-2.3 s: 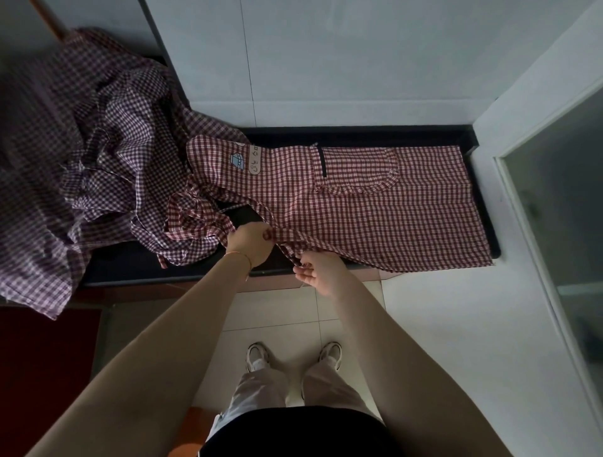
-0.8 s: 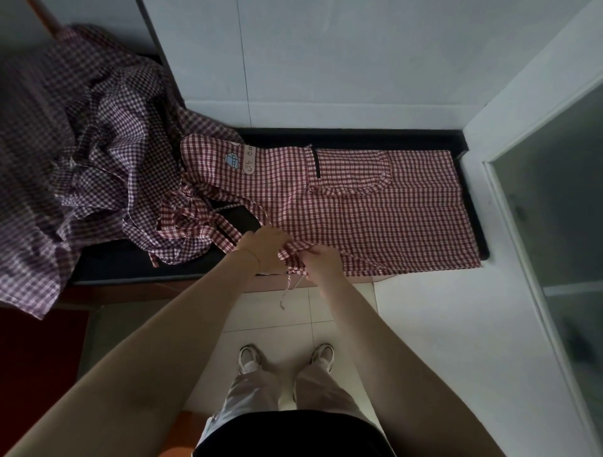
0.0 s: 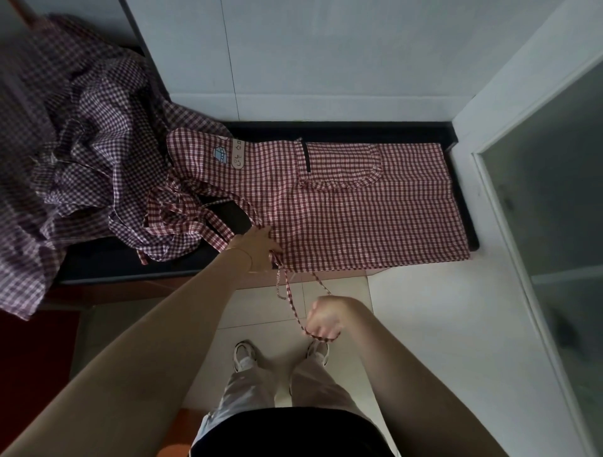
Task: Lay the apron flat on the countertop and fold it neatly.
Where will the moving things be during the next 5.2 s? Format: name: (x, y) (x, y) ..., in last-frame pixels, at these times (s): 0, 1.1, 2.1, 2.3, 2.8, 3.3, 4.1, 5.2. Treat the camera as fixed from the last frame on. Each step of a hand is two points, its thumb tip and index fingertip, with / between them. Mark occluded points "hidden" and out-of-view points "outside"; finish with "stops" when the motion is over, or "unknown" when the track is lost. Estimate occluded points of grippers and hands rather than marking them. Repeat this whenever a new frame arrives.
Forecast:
red and white checkered apron: (318, 204) (326, 210) (313, 194) (303, 187) (318, 193) (323, 198) (317, 200) (307, 199)
left hand: (272, 263)/(283, 248) (280, 247)/(275, 221) (188, 196)/(183, 198) (151, 188)/(138, 184) (201, 174)/(180, 174) (221, 168)/(212, 174) (230, 186)/(228, 192) (235, 179)/(232, 186)
right hand: (309, 331)/(311, 330) (362, 235)/(368, 224) (255, 199)/(263, 179) (256, 185)/(268, 179) (275, 201)/(279, 189) (274, 209)/(283, 199) (265, 212)/(274, 209) (271, 214)/(264, 210)

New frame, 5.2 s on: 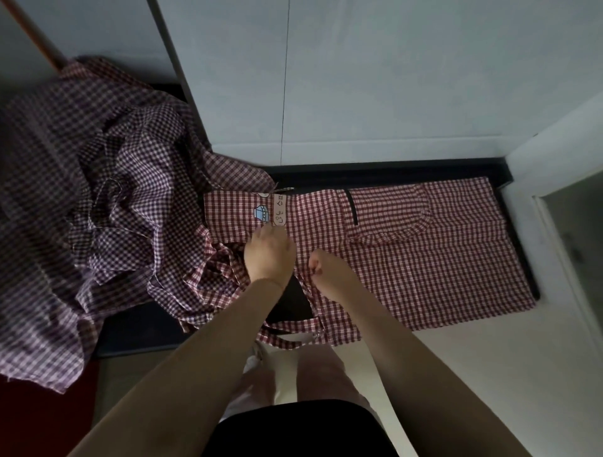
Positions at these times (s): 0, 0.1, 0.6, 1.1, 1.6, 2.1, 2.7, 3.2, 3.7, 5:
red and white checkered apron: (363, 259) (362, 258) (352, 257) (370, 259) (378, 267) (385, 270) (400, 257) (374, 238) (359, 243) (379, 237)
left hand: (284, 238)/(282, 246) (302, 252)/(300, 236) (311, 250)/(300, 216) (389, 286)/(371, 249) (397, 324)/(398, 282) (396, 320)/(394, 307) (381, 289)/(362, 280) (356, 203)/(354, 206) (343, 212)/(330, 207) (413, 229)/(409, 208)
right hand: (319, 271)/(311, 266) (325, 266)/(317, 242) (365, 280)/(375, 247) (434, 297)/(441, 266) (444, 328)/(432, 294) (461, 312)/(452, 307) (491, 262)/(489, 253) (464, 223)/(466, 227) (449, 215)/(448, 212) (450, 230)/(463, 204)

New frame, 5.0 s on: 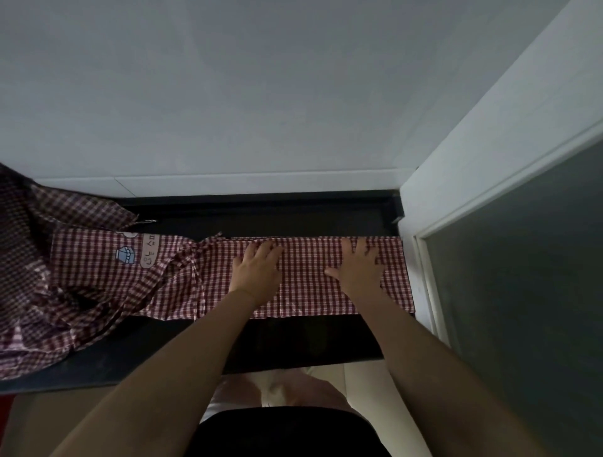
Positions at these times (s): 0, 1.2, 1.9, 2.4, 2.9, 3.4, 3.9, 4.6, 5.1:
red and white checkered apron: (240, 276) (198, 279) (219, 277) (213, 280) (210, 279) (213, 280) (213, 277) (221, 275) (224, 277)
left hand: (278, 269)/(280, 244) (168, 285)/(176, 253) (197, 263)/(183, 242) (142, 232)/(139, 233) (180, 258)/(184, 244) (180, 234)/(179, 239) (185, 236)/(179, 241) (214, 279)/(207, 250) (264, 288)/(254, 250)
right hand: (325, 269)/(347, 240) (187, 282)/(188, 281) (237, 242)/(242, 243) (214, 278)/(228, 255) (212, 282)/(226, 252) (220, 281)/(255, 248) (221, 285)/(255, 250) (253, 286)/(270, 259) (291, 286)/(308, 259)

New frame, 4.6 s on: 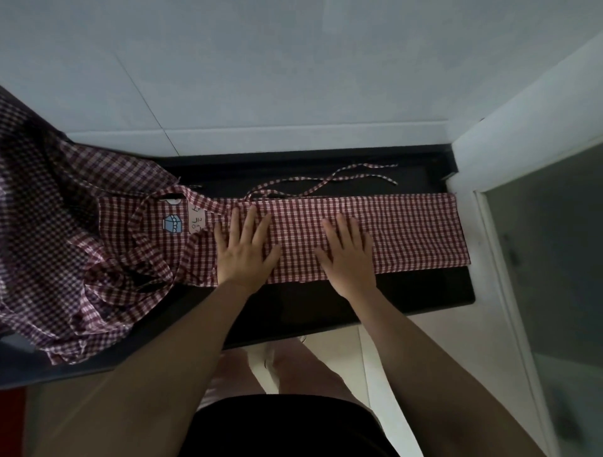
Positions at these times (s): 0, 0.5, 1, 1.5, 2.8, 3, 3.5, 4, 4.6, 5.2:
red and white checkered apron: (283, 239) (285, 241) (278, 236) (293, 236) (249, 248) (242, 248) (249, 245) (233, 256) (235, 256) (220, 261)
left hand: (278, 244)/(264, 214) (331, 249)/(315, 212) (331, 244)/(301, 209) (321, 240)/(317, 205) (108, 235)/(106, 241) (103, 218)/(113, 227) (86, 232)/(96, 232) (72, 216)/(80, 212) (51, 192)/(53, 156) (65, 222)/(80, 223)
right hand: (317, 248)/(329, 221) (353, 247)/(367, 219) (391, 233)/(411, 218) (334, 236)/(334, 213) (151, 237)/(155, 243) (135, 199)/(138, 197) (130, 250)/(147, 244) (131, 292)/(131, 296) (55, 317)/(102, 271) (80, 260)/(92, 268)

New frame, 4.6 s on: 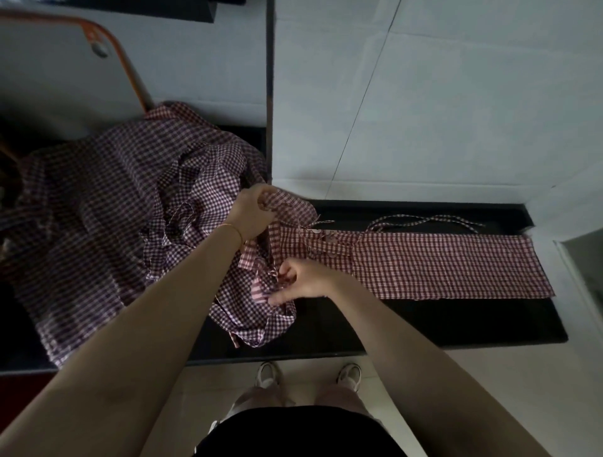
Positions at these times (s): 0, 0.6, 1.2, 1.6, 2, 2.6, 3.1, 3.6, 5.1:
red and white checkered apron: (396, 266) (389, 267) (391, 265) (389, 263) (382, 261) (395, 259) (434, 265) (436, 265) (427, 265)
left hand: (272, 214)/(275, 193) (278, 235)/(280, 238) (254, 238)/(254, 235) (232, 212)/(231, 209) (252, 208)/(253, 219) (263, 223)/(264, 232) (337, 256)/(338, 264) (373, 256)/(364, 234) (369, 256)/(354, 234)
right hand: (269, 299)/(280, 275) (289, 261)/(293, 267) (293, 236)/(288, 234) (321, 254)/(325, 239) (232, 265)/(253, 218) (331, 216)/(325, 217) (447, 254)/(446, 245) (448, 249)/(459, 250) (424, 257)/(424, 239)

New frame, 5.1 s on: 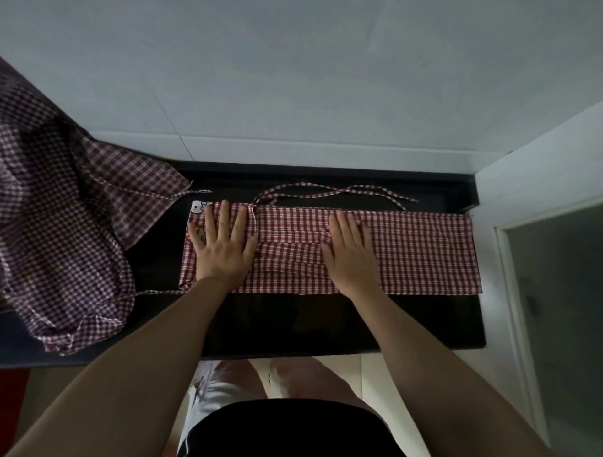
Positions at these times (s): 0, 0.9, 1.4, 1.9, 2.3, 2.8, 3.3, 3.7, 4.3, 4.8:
red and white checkered apron: (328, 252) (310, 249) (341, 247) (331, 240) (293, 243) (286, 242) (288, 243) (284, 246) (307, 248) (308, 247)
left hand: (253, 236)/(239, 207) (348, 269)/(336, 226) (379, 252)/(373, 212) (261, 219)/(253, 215) (245, 210)/(251, 228) (221, 229)/(218, 224) (295, 244)/(292, 210) (300, 258)/(287, 215) (307, 288)/(307, 213) (277, 252)/(272, 225)
right hand: (325, 242)/(334, 217) (423, 255)/(449, 250) (481, 224)/(483, 223) (294, 229)/(300, 235) (226, 239)/(226, 244) (351, 245)/(367, 248) (327, 234)/(335, 205) (323, 243)/(331, 218) (347, 234)/(353, 232) (322, 227)/(340, 212)

